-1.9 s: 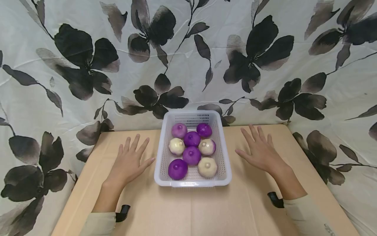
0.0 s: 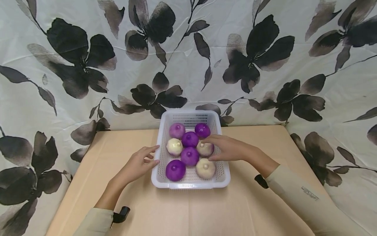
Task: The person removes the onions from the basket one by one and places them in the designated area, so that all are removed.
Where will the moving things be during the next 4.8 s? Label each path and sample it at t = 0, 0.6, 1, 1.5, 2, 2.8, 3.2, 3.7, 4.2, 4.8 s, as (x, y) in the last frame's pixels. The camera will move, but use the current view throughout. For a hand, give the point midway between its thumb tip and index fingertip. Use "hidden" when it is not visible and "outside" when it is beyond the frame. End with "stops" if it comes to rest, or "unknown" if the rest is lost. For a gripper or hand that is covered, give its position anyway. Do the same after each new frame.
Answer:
cream onion with purple base: (206, 168) (206, 168) (206, 168) (205, 170) (204, 173) (203, 173) (204, 169) (210, 159) (222, 139) (237, 120)
right hand: (204, 152) (200, 163) (200, 165) (202, 168) (201, 174) (199, 176) (200, 171) (205, 159) (219, 138) (237, 118)

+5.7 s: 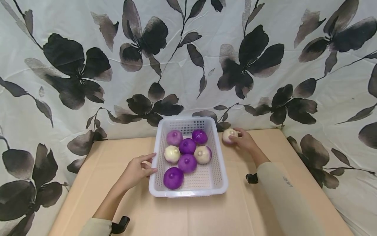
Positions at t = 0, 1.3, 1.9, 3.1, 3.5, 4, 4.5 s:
right hand: (231, 133) (229, 135) (229, 134) (212, 129) (195, 138) (177, 152) (168, 169)

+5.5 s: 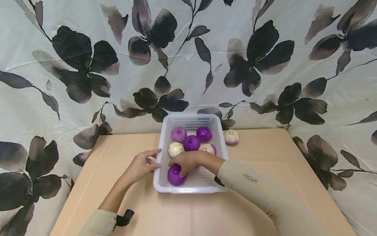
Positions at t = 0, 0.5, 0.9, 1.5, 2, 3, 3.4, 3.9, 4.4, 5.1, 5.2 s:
dark purple onion: (177, 175) (176, 176) (177, 176) (178, 176) (182, 172) (214, 147) (237, 134) (251, 129) (256, 130) (254, 135) (254, 135)
right hand: (173, 173) (172, 176) (172, 179) (172, 179) (176, 175) (210, 146) (234, 131) (250, 124) (257, 126) (256, 130) (256, 131)

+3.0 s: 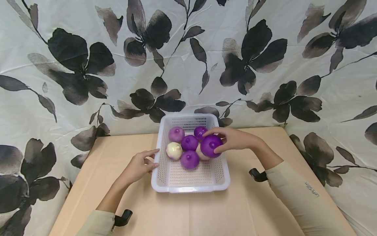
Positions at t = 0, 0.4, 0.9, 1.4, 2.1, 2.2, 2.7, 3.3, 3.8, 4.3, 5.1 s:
dark purple onion: (211, 146) (233, 132) (248, 127) (253, 128) (251, 133) stops
right hand: (207, 145) (231, 129) (246, 122) (253, 124) (253, 128) (252, 129) (252, 128) (252, 128) (253, 129) (255, 126) (238, 125)

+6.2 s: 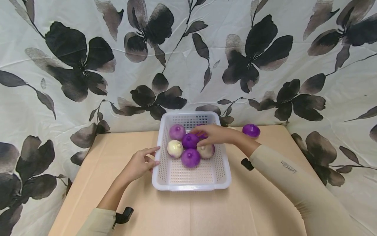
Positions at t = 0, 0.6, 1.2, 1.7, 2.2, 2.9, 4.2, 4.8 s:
purple onion: (190, 158) (190, 158) (189, 159) (189, 162) (185, 168) (181, 171) (203, 137) (243, 126)
right hand: (193, 141) (187, 150) (187, 156) (185, 160) (180, 167) (174, 173) (197, 137) (241, 124)

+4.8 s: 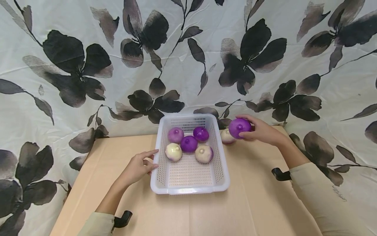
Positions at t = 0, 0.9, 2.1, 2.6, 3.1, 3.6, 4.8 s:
purple onion: (240, 128) (274, 126) (271, 133) stops
right hand: (237, 126) (276, 122) (278, 130) (279, 130) (279, 130) (284, 129) (237, 124)

